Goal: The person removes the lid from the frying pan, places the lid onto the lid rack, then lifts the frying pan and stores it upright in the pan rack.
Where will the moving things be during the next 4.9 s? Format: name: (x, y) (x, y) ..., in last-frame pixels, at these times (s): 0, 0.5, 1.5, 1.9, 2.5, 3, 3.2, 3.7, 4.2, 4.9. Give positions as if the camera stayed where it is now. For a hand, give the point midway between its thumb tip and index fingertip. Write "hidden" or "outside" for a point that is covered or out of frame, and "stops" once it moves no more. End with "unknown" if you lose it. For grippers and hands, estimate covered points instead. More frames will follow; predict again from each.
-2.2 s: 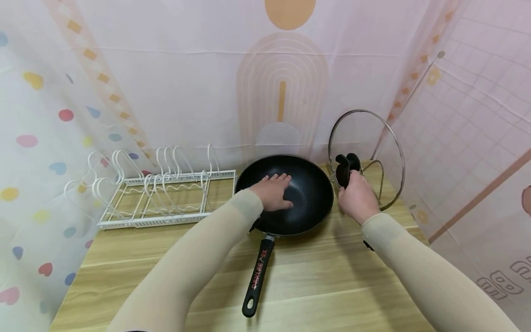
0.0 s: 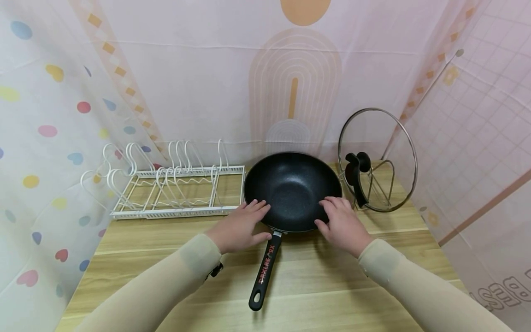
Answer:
left hand: (259, 220) (259, 229) (263, 246) (263, 248) (264, 248) stops
right hand: (305, 211) (300, 217) (297, 221) unknown

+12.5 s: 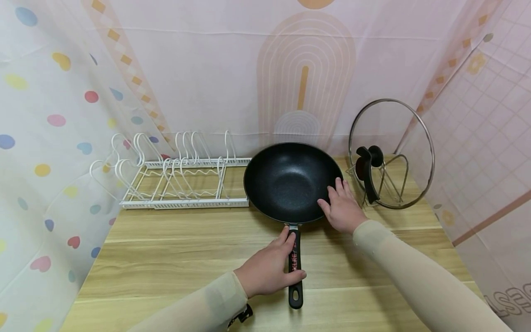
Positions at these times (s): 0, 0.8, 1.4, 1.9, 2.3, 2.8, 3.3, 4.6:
left hand: (288, 250) (288, 250) (289, 248) (290, 248) (288, 245) (283, 238) (281, 235) (286, 236)

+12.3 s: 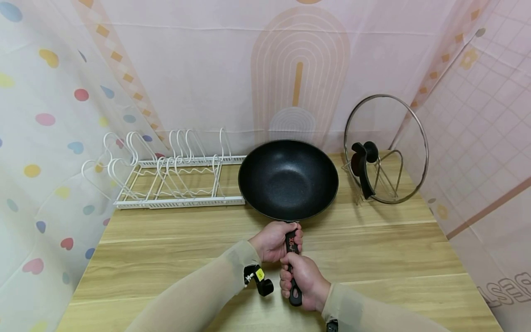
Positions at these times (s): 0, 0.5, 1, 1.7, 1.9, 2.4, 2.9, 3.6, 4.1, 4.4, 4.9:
black frying pan: (289, 181) (289, 180) (289, 179) (288, 178) (288, 177) (288, 176) (287, 175) (285, 172) (285, 171) stops

